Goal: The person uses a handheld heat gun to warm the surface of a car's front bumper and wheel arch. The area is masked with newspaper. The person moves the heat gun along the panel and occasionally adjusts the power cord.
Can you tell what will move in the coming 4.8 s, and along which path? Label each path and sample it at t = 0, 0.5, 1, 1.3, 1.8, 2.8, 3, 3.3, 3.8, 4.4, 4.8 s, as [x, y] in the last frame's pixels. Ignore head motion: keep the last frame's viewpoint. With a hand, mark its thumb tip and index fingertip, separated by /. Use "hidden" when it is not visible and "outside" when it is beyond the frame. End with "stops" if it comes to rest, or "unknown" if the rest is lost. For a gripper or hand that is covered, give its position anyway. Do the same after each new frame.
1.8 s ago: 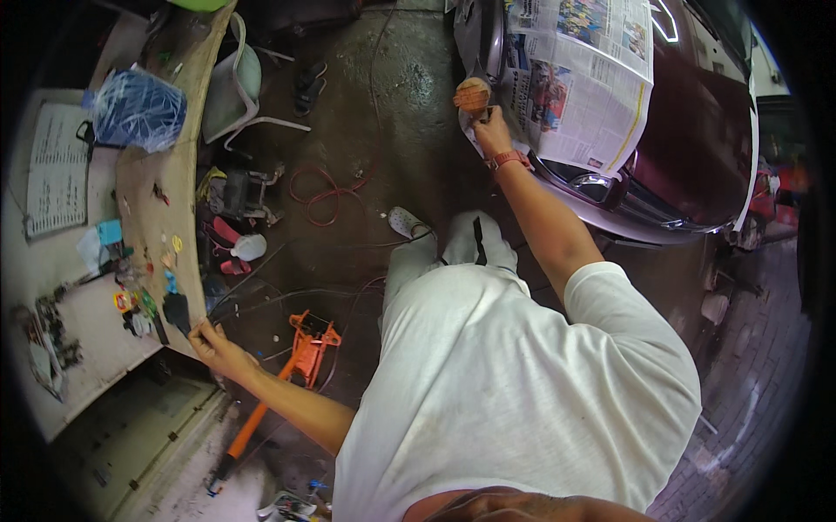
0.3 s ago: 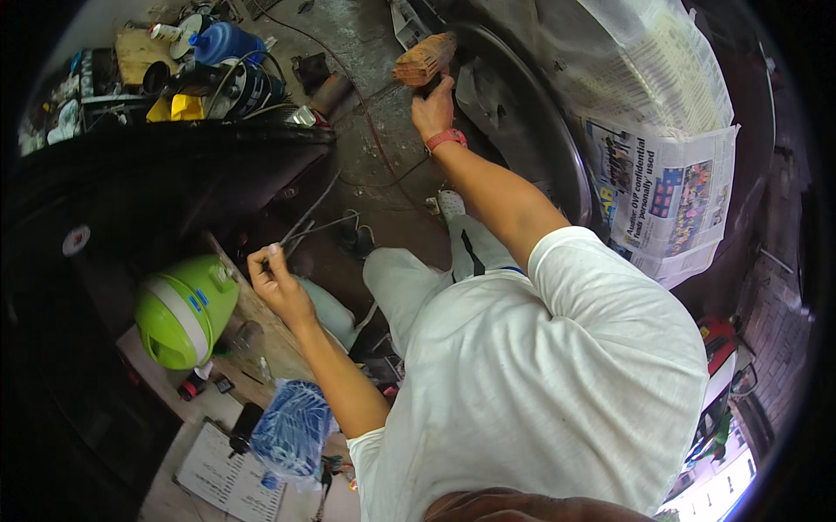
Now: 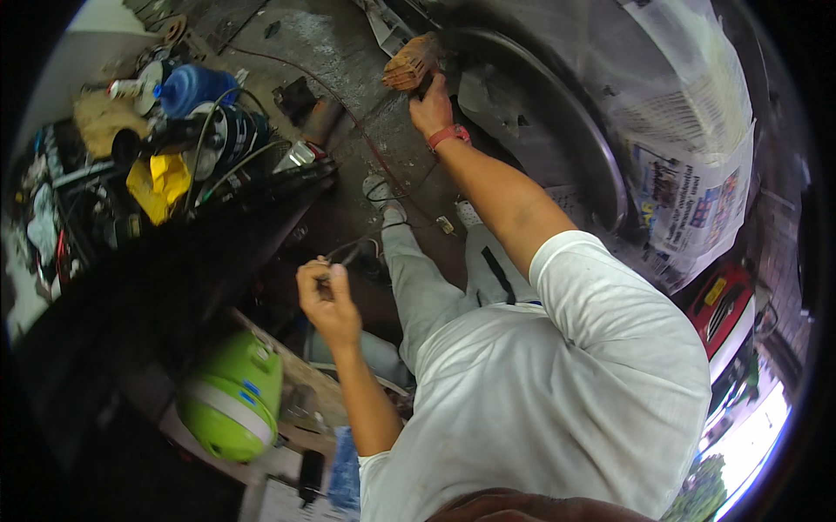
orange heat gun: [413, 64] [397, 45] [451, 54] [540, 121] [621, 271] [525, 183] [471, 124] [414, 72] [407, 69] [470, 134] [533, 210]
black power cord: [338, 252] [316, 205] [322, 210] [338, 219] [362, 235] [351, 237] [344, 225] [345, 208] [343, 197] [377, 235] [404, 247]
left hand: [339, 266]/[334, 277] [332, 235]/[322, 233] [325, 238]/[317, 237] [336, 252]/[326, 247] [352, 262]/[341, 257] [350, 260]/[339, 254] [345, 251]/[336, 244] [344, 237]/[337, 228] [341, 228]/[334, 220] [378, 261]/[370, 252] [407, 273]/[399, 260]
right hand: [414, 99]/[434, 70] [391, 62]/[417, 54] [425, 74]/[455, 76] [502, 132]/[524, 136] [605, 267]/[600, 266] [492, 195]/[513, 189] [448, 151]/[474, 141] [404, 97]/[431, 82] [409, 91]/[426, 70] [458, 160]/[481, 145] [502, 214]/[517, 211]

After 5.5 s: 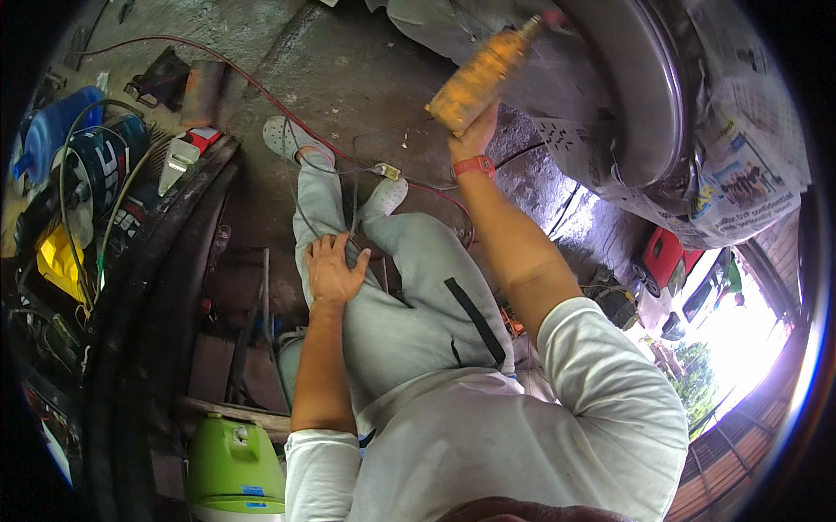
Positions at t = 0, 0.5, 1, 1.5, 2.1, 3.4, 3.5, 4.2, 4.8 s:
orange heat gun: [481, 78] [374, 21] [465, 92] [612, 256] [694, 233] outside outside [646, 267] [686, 233]
black power cord: [354, 215] [295, 213] [297, 233] [305, 266] [260, 250] [237, 259] [238, 261] [309, 268] [289, 261]
left hand: [365, 254]/[346, 234] [357, 248]/[338, 228] [311, 257]/[302, 254] [294, 301]/[288, 298] [262, 277]/[262, 278] [249, 297]/[247, 294] [252, 298]/[249, 295] [304, 302]/[294, 295] [286, 294]/[275, 285]
right hand: [462, 97]/[482, 83] [390, 52]/[398, 24] [440, 141]/[459, 111] [593, 254]/[589, 252] [663, 245]/[654, 235] [316, 4]/outside [338, 12]/outside [631, 266]/[625, 265] [653, 239]/[651, 229]

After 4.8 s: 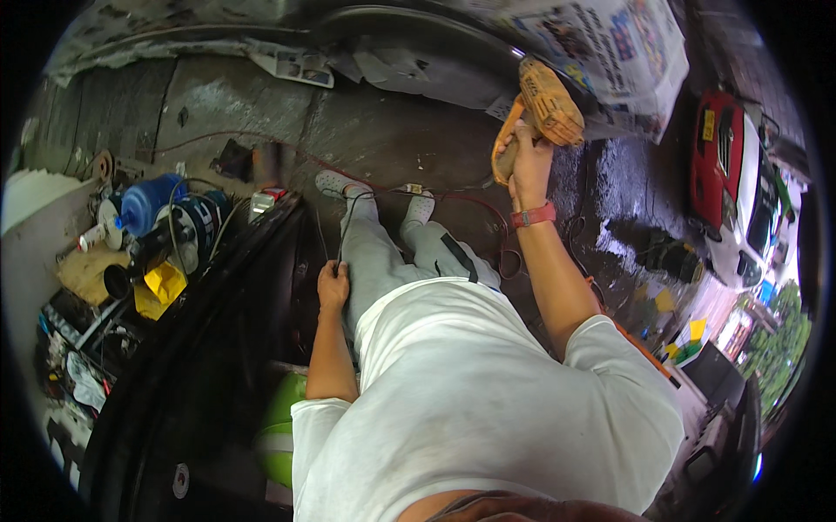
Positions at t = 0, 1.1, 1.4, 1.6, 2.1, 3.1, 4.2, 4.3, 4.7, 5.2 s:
orange heat gun: [547, 103] [298, 82] [330, 83] [385, 90] [557, 161] [403, 80] [187, 33] [175, 33] [100, 52] [59, 75]
black power cord: [341, 243] [313, 241] [311, 240] [310, 238] [325, 220] [138, 140] [92, 116] [97, 115] [112, 113] [102, 119]
left hand: [341, 263]/[335, 263] [318, 260]/[318, 263] [318, 260]/[317, 261] [317, 257]/[315, 259] [303, 235]/[302, 238] [108, 177]/[120, 181] [74, 145]/[83, 145] [82, 144]/[91, 143] [104, 131]/[112, 134] [96, 131]/[104, 134]
right hand: [517, 121]/[520, 118] [310, 95]/[315, 71] [338, 112]/[348, 86] [379, 128]/[394, 106] [534, 168]/[540, 166] [378, 108]/[394, 99] [183, 58]/[194, 49] [170, 58]/[182, 48] [94, 78]/[106, 62] [56, 95]/[64, 82]

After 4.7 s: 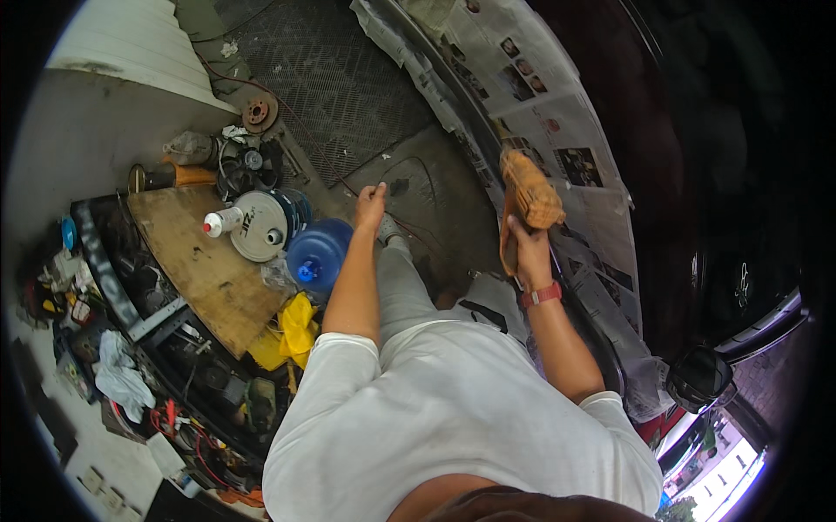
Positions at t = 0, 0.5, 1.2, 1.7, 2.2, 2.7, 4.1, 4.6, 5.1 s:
orange heat gun: [530, 191] [439, 60] [364, 29] outside [401, 75] [463, 165] [466, 197] [385, 78] [344, 14]
black power cord: [405, 176] [383, 160] [283, 124] [273, 93] [321, 89] [392, 141] [373, 165] [310, 91] [320, 59]
left hand: [383, 186]/[382, 194] [372, 171]/[363, 169] [301, 142]/[294, 134] [268, 125]/[282, 105] [305, 103]/[320, 76] [366, 155]/[379, 148] [338, 165]/[356, 159] [283, 132]/[305, 120] [269, 136]/[282, 126]
right hand: [509, 223]/[519, 207] [417, 90]/[432, 83] [339, 37]/[350, 42] [329, 3]/[333, 11] [383, 68]/[383, 75] [452, 157]/[446, 156] [447, 195]/[459, 203] [372, 84]/[389, 87] [338, 23]/[345, 24]

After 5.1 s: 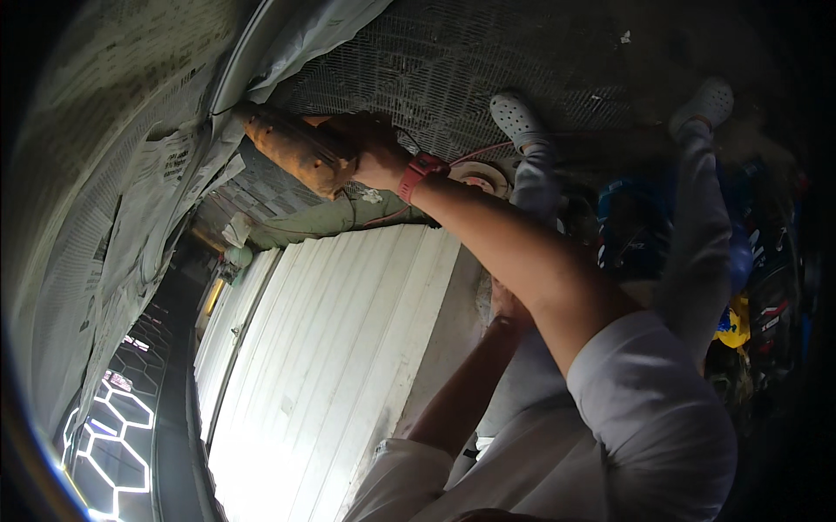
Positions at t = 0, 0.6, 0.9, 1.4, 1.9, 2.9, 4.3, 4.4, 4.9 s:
orange heat gun: [298, 149] [424, 46] outside hidden hidden [573, 11] [346, 103] [396, 74] [698, 2]
black power cord: [411, 138] [495, 192] [558, 151] [729, 79] hidden [523, 177] hidden hidden [581, 187]
left hand: [557, 285]/[545, 246] [560, 265]/[540, 218] [587, 261]/[584, 208] [705, 164]/[706, 119] unknown
right hand: [325, 155]/[325, 133] [453, 75]/[452, 61] [596, 36]/[606, 15] unknown

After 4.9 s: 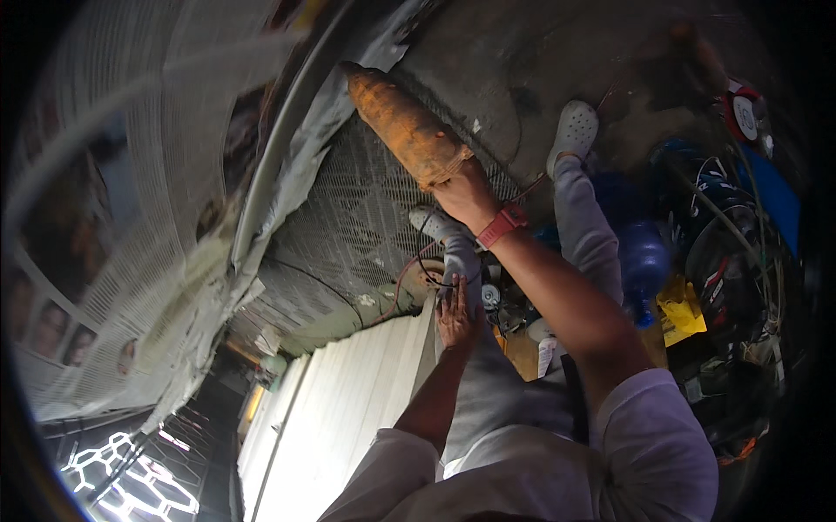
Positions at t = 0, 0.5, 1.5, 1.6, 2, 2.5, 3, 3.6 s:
orange heat gun: [404, 125] outside hidden hidden outside [349, 185] [289, 283] [240, 341]
black power cord: [434, 268] [509, 159] [617, 145] [591, 167] [466, 242] [359, 317] [315, 363] [284, 394]
left hand: [480, 305]/[461, 276] [545, 240]/[531, 199] [609, 175]/[606, 202] [576, 200]/[572, 229] [439, 290]/[448, 307] [344, 346]/[358, 353] [311, 380]/[328, 383] [286, 415]/[297, 413]
right hand: [425, 172]/[423, 142] [598, 3]/outside unknown

